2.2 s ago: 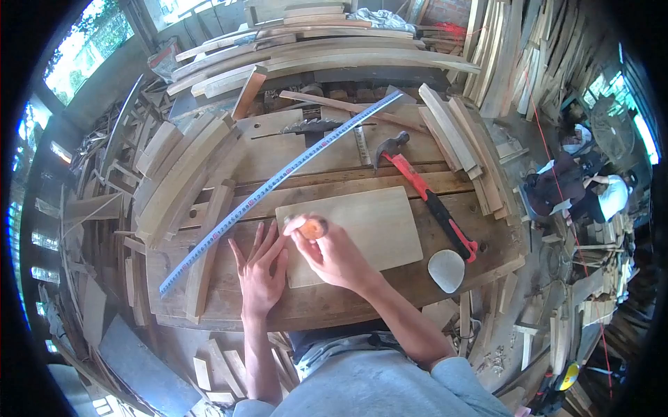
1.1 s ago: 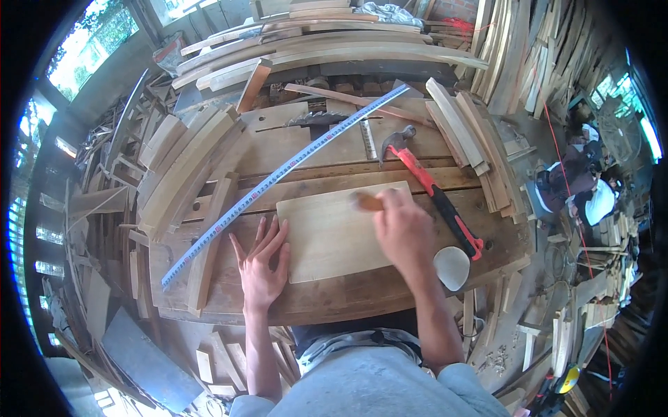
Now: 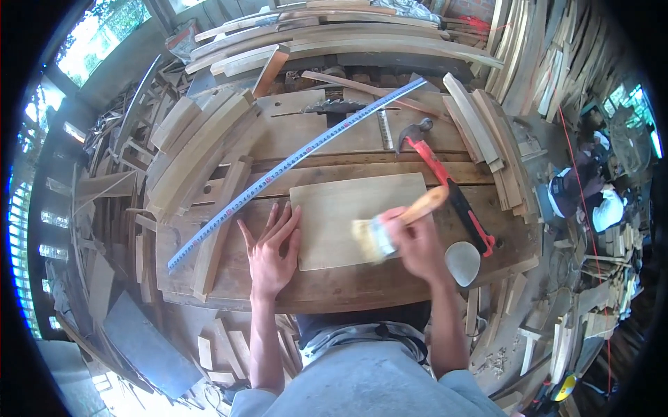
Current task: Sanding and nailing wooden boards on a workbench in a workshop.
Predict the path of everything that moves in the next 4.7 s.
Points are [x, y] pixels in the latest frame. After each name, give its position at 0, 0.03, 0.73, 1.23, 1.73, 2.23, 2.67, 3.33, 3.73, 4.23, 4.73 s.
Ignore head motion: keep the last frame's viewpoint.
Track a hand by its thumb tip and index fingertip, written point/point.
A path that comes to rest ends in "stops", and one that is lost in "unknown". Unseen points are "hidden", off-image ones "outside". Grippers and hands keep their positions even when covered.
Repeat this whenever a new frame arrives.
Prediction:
paintbrush with orange handle: [397, 224] [413, 221] [405, 205] [310, 200] [363, 173] [414, 185] [313, 230] [307, 252] [444, 216] [344, 235] [465, 189]
left hand: [298, 231]/[300, 207] [298, 231]/[300, 207] [299, 232]/[301, 209] [297, 233]/[299, 212] [299, 231]/[300, 209] [298, 233]/[299, 210] [297, 236]/[300, 212] [298, 234]/[299, 210] [299, 232]/[301, 209] [296, 233]/[299, 209] [334, 255]/[336, 224]
right hand: [380, 227]/[375, 226] [402, 218]/[396, 219] [397, 202]/[394, 206] [309, 211]/[310, 206] [377, 181]/[381, 172] [407, 183]/[405, 182] [305, 245]/[305, 232] [306, 262]/[306, 248] [434, 220]/[430, 217] [333, 244]/[333, 240] [482, 217]/[486, 213]

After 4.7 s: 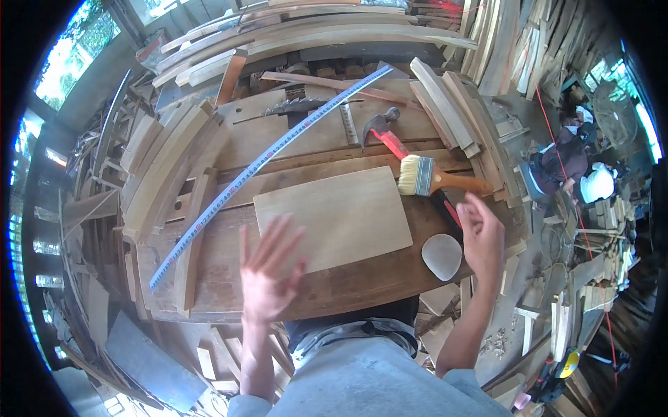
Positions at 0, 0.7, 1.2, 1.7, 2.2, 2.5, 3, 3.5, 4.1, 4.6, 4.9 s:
light rectangular wooden board: [334, 222] [343, 270] [339, 200] [344, 202] [344, 195] [342, 193] [347, 196] [316, 208] [354, 190] [338, 199] [318, 203]
round white sanding disc: [441, 256] [469, 259] [285, 191] [282, 206] [303, 198] [304, 198] [304, 205] [350, 176] [302, 186] [278, 205] [352, 158]
left hand: [307, 259]/[304, 228] [295, 320]/[302, 298] [284, 226]/[261, 216] [288, 226]/[271, 219] [285, 224]/[264, 222] [293, 222]/[269, 226] [288, 225]/[267, 229] [290, 227]/[267, 227] [287, 231]/[272, 223] [282, 229]/[264, 226] [287, 228]/[268, 224]
right hand: [461, 206]/[466, 201] [458, 264]/[454, 242] [280, 246]/[257, 210] [281, 252]/[260, 221] [306, 243]/[287, 210] [298, 244]/[281, 210] [306, 249]/[286, 217] [338, 227]/[324, 195] [295, 236]/[282, 200] [276, 255]/[259, 221] [329, 209]/[316, 174]

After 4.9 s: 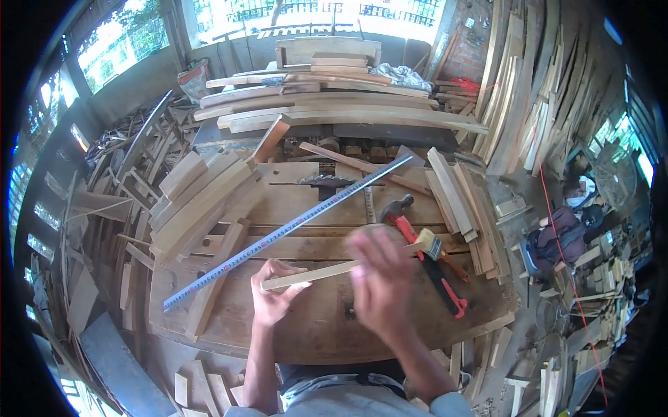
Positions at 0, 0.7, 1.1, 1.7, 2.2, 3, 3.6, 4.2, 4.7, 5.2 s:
light rectangular wooden board: [339, 269] [367, 262] [350, 268] [337, 265] [342, 266] [325, 269] [333, 270] [367, 260] [339, 267] [341, 264]
round white sanding disc: [374, 238] [336, 258] [302, 269] [396, 242] [400, 240] [360, 250] [366, 247] [341, 262] [382, 251] [389, 249]
right hand: [349, 275]/[344, 246] [323, 296]/[314, 270] [296, 306]/[286, 285] [367, 271]/[367, 248] [372, 265]/[373, 241] [345, 285]/[339, 261] [344, 286]/[339, 259] [334, 294]/[327, 271] [363, 284]/[362, 258] [372, 278]/[370, 253]

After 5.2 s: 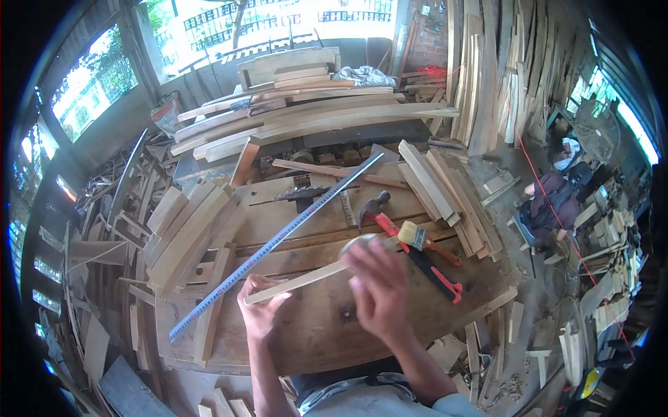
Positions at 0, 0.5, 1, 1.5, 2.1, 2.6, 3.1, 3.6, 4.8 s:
light rectangular wooden board: [326, 271] [348, 261] [315, 278] [353, 270] [327, 279] [337, 280] [333, 279] [333, 279] [305, 284]
round white sanding disc: [365, 248] [321, 272] [338, 256] [314, 275] [375, 242] [403, 239] [373, 246] [359, 243] [321, 257]
left hand: [291, 291]/[270, 293] [291, 292]/[272, 291] [297, 294]/[274, 295] [303, 303]/[279, 301] [303, 300]/[276, 299] [311, 304]/[284, 302] [314, 296]/[283, 300] [314, 296]/[288, 298] [300, 295]/[277, 296]
right hand: [354, 279]/[347, 255] [319, 306]/[306, 284] [336, 290]/[327, 269] [316, 307]/[303, 285] [355, 280]/[350, 254] [385, 267]/[382, 243] [355, 282]/[349, 258] [340, 279]/[336, 253] [319, 294]/[307, 273]

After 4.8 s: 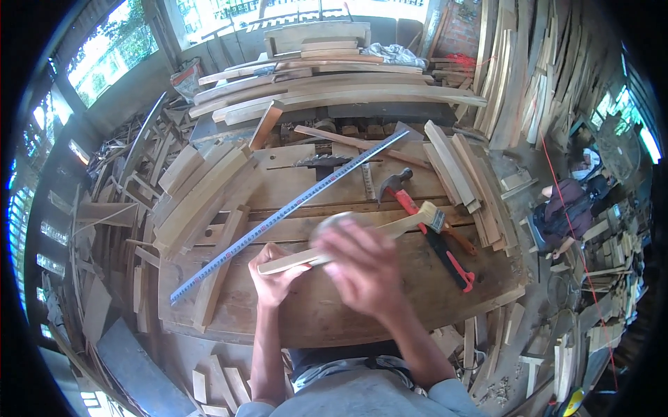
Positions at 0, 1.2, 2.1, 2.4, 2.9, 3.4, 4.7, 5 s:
light rectangular wooden board: [316, 255] [352, 245] [344, 242] [368, 230] [354, 229] [370, 224] [351, 235] [348, 236]
round white sanding disc: [338, 227] [398, 218] [371, 230] [338, 258] [410, 228] [364, 236] [411, 220] [389, 216]
left hand: [310, 266]/[286, 265] [340, 263]/[314, 233] [335, 252]/[326, 245] [341, 252]/[329, 247] [338, 235]/[326, 236] [338, 236]/[323, 244] [336, 234]/[321, 241] [332, 232]/[319, 240]
right hand: [331, 266]/[321, 242] [376, 252]/[380, 223] [357, 273]/[353, 246] [332, 296]/[325, 271] [388, 269]/[379, 242] [353, 276]/[346, 250] [370, 263]/[366, 238] [357, 263]/[353, 235]

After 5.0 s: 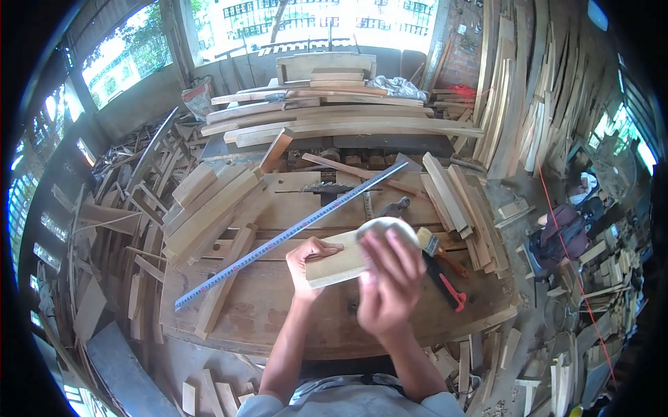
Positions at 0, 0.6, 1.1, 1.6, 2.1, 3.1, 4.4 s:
light rectangular wooden board: [350, 256] [354, 246] [357, 256] [366, 247] [360, 259] [357, 248] [351, 259]
round white sanding disc: [387, 237] [373, 256] [408, 239] [339, 266] [410, 244] [359, 265] [383, 250]
left hand: [335, 252]/[323, 259] [339, 252]/[325, 256] [344, 254]/[329, 257] [340, 255]/[326, 260] [351, 259]/[339, 260] [341, 258]/[328, 260] [341, 259]/[329, 263]
right hand: [358, 277]/[355, 252] [359, 292]/[353, 268] [374, 278]/[372, 248] [331, 301]/[324, 276] [379, 282]/[379, 254] [347, 302]/[338, 278] [350, 293]/[347, 266]

